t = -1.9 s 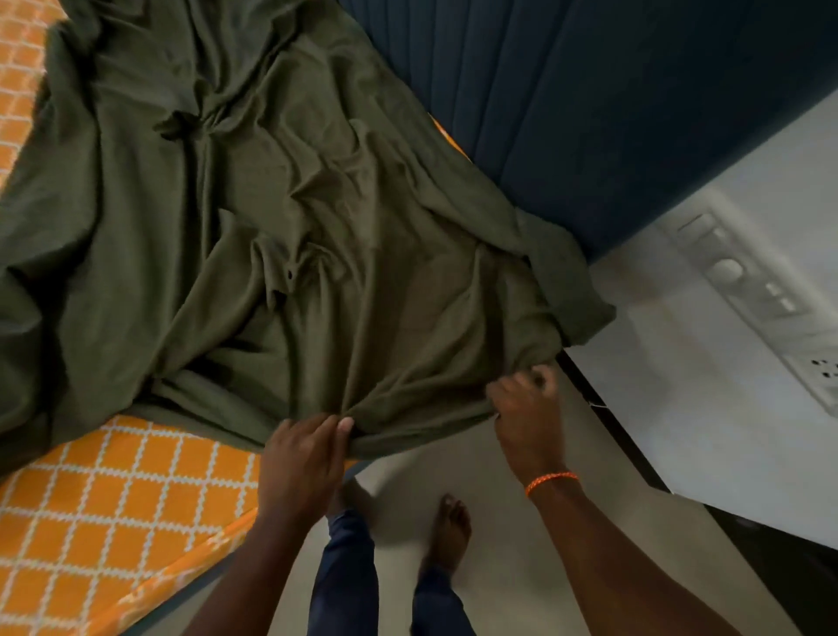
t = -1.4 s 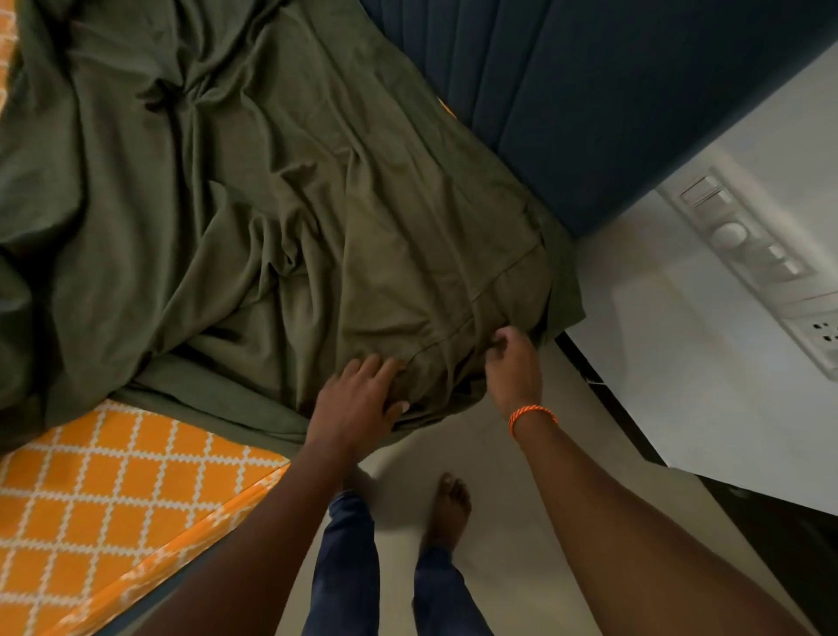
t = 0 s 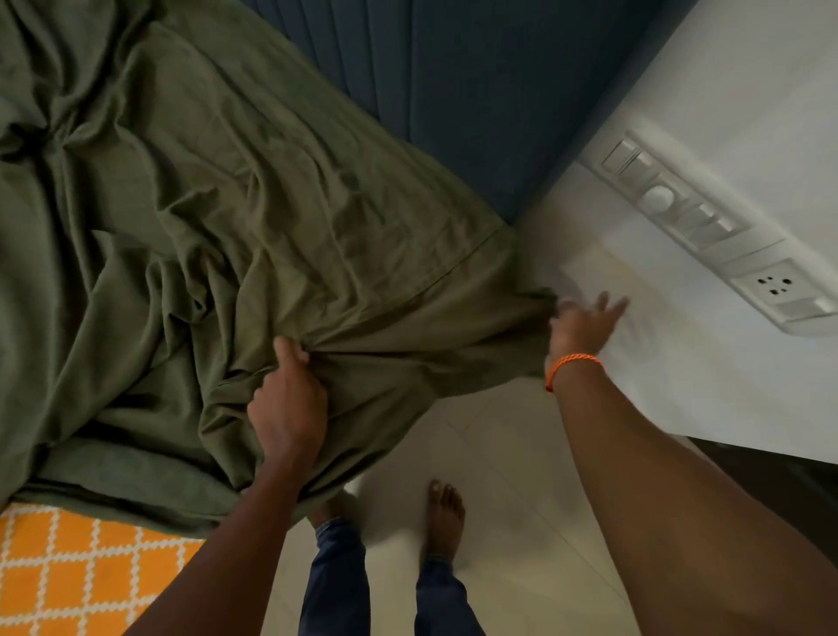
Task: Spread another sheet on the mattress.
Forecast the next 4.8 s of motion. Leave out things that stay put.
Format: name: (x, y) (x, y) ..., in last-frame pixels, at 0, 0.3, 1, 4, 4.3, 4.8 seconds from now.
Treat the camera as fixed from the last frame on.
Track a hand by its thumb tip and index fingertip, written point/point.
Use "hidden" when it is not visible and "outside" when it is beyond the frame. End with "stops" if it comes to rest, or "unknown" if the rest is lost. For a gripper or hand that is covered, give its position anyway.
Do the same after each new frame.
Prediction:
olive green bed sheet: (203, 256) (206, 262) (236, 269) (250, 265) (242, 276) (248, 283)
left hand: (300, 356)/(295, 360) (382, 391)/(393, 384) (408, 389)/(422, 392) (400, 397)/(413, 379) (409, 410)/(422, 403) (374, 416)/(394, 398)
right hand: (570, 309)/(618, 298) (491, 332)/(490, 312) (522, 264)/(544, 232) (504, 298)/(504, 291) (442, 347)/(453, 349) (486, 313)/(456, 320)

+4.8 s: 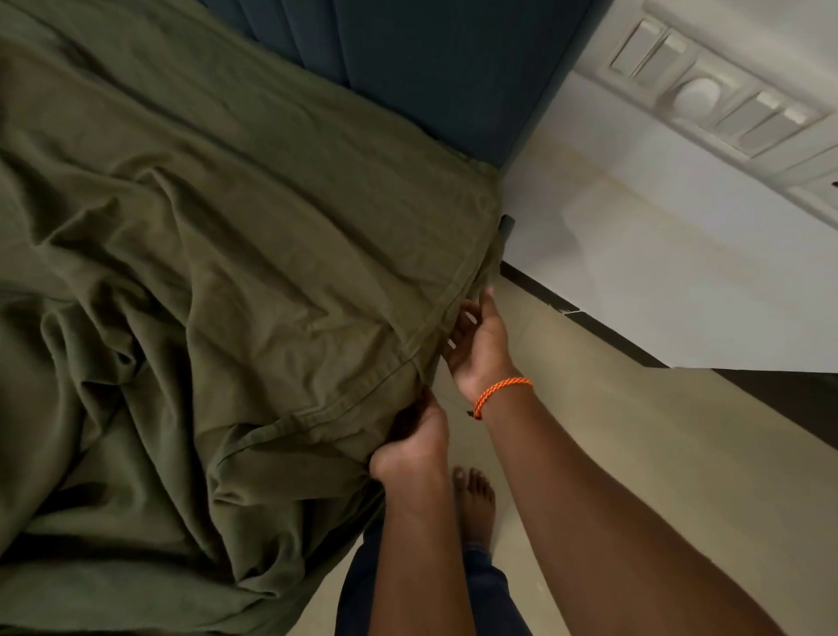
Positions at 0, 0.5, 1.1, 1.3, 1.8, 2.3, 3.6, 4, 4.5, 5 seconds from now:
olive green bed sheet: (183, 315) (183, 301) (9, 330) outside outside outside outside outside outside outside
left hand: (379, 435)/(397, 407) (381, 429)/(397, 390) (307, 572)/(321, 548) (129, 621)/outside outside outside unknown
right hand: (485, 289)/(452, 303) (504, 205)/(451, 221) (413, 415)/(402, 415) (258, 583)/(231, 583) outside outside unknown

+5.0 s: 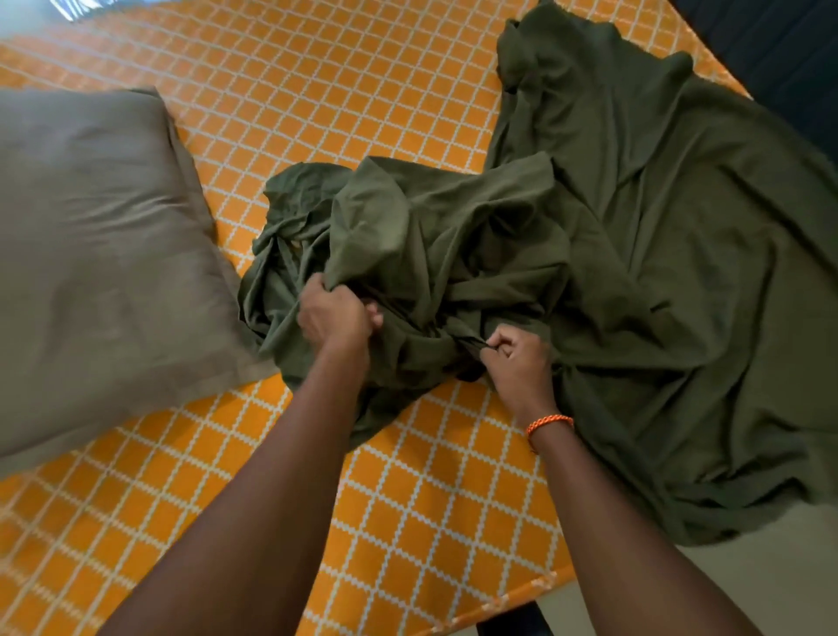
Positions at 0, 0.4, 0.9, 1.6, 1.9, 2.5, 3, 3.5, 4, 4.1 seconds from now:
olive green bed sheet: (563, 275) (617, 285) (624, 286) (662, 332) (667, 373) (593, 447) (638, 494) (599, 384) outside outside
left hand: (329, 299)/(344, 274) (225, 124)/(219, 83) (323, 281)/(336, 273) (332, 419)/(368, 418) (221, 461)/(251, 467) outside (96, 596)/(230, 577) (12, 486)/(145, 452) unknown
right hand: (488, 355)/(495, 361) (535, 405)/(543, 429) (475, 499)/(496, 535) (447, 635)/outside outside outside/(221, 634) outside outside outside unknown

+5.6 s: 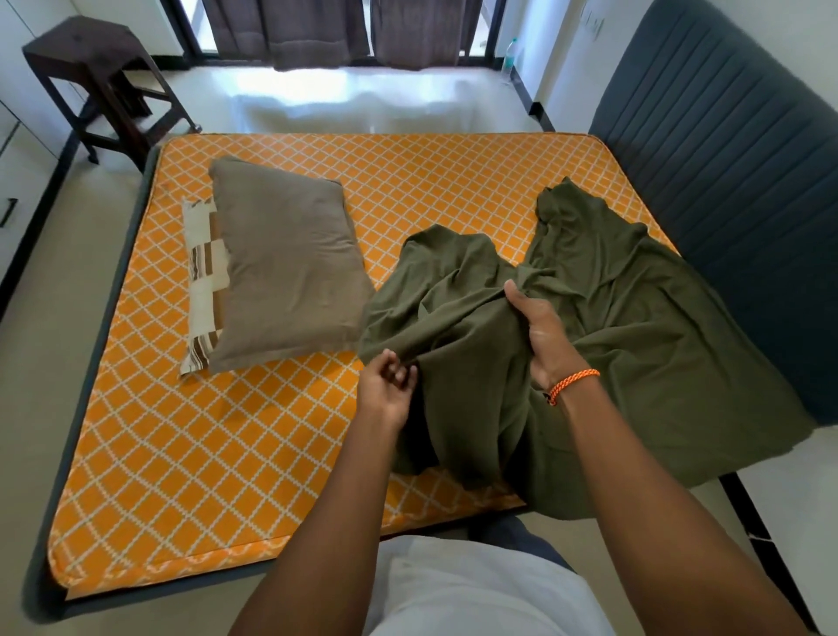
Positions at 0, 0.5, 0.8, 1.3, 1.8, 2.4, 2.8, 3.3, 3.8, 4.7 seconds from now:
olive green bed sheet: (576, 348) (588, 338) (544, 341) (514, 352) (514, 366) (521, 374) (521, 374) (485, 350) (474, 321) (492, 295)
left hand: (394, 354)/(394, 358) (444, 410)/(444, 387) (384, 340)/(387, 311) (273, 210)/(290, 203) (315, 400)/(317, 395) (396, 347)/(405, 346) (439, 295)/(443, 298) (431, 259)/(395, 258) (395, 232)/(380, 229) (431, 294)/(437, 287)
right hand: (505, 281)/(485, 300) (508, 257)/(485, 274) (548, 242)/(539, 282) (481, 250)/(501, 295) (390, 427)/(388, 424) (446, 367)/(441, 373) (473, 321)/(469, 326) (470, 265)/(486, 253) (463, 241)/(472, 239) (454, 297)/(445, 295)

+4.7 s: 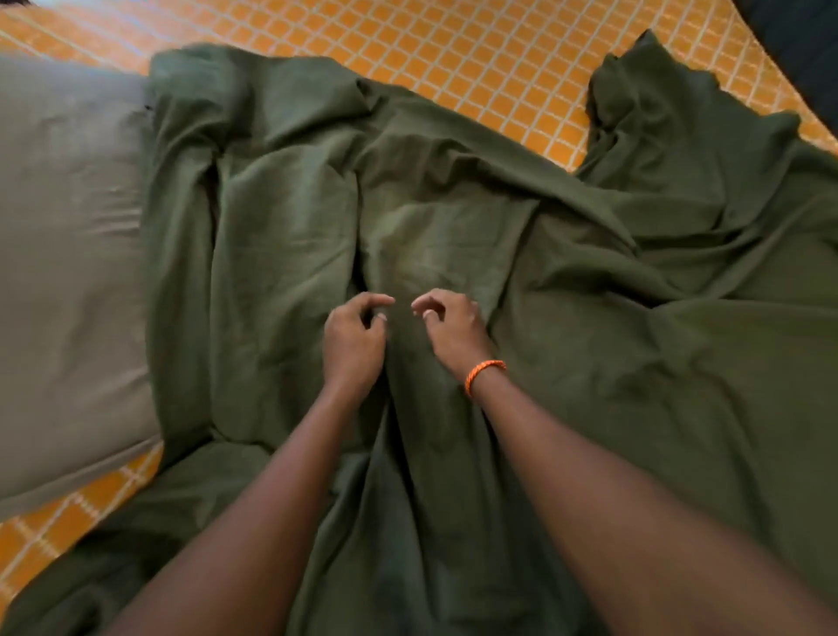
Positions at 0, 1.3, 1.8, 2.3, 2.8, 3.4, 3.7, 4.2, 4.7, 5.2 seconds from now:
olive green bed sheet: (511, 308) (607, 502) (629, 570) (605, 627) (528, 568) (534, 607) (552, 631) (582, 578) (694, 561) (829, 427)
left hand: (378, 317)/(392, 300) outside outside outside outside outside outside outside outside outside
right hand: (430, 316)/(410, 312) outside outside outside outside outside outside outside outside outside

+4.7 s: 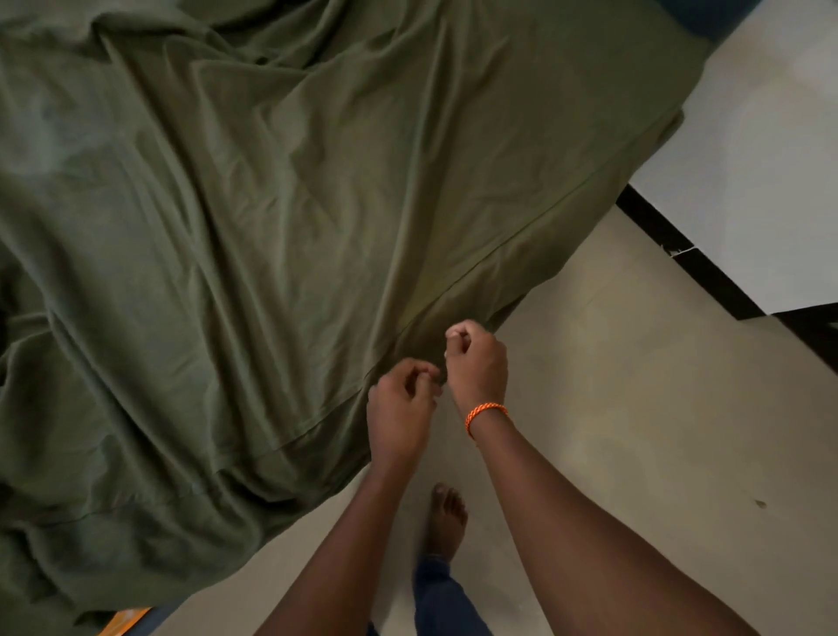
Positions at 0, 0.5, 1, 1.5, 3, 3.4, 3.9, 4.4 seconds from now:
olive green bed sheet: (281, 243) (387, 86) (439, 51) (441, 60) (412, 82) (416, 55) (388, 29) (386, 22)
left hand: (423, 379)/(440, 375) (476, 182)/(465, 175) (443, 151)/(438, 135) (427, 179)/(413, 161) (439, 57)/(396, 49) outside outside outside
right hand: (455, 335)/(446, 339) (571, 170)/(564, 166) (658, 147)/(644, 157) (645, 154)/(643, 153) (529, 6)/outside outside outside outside

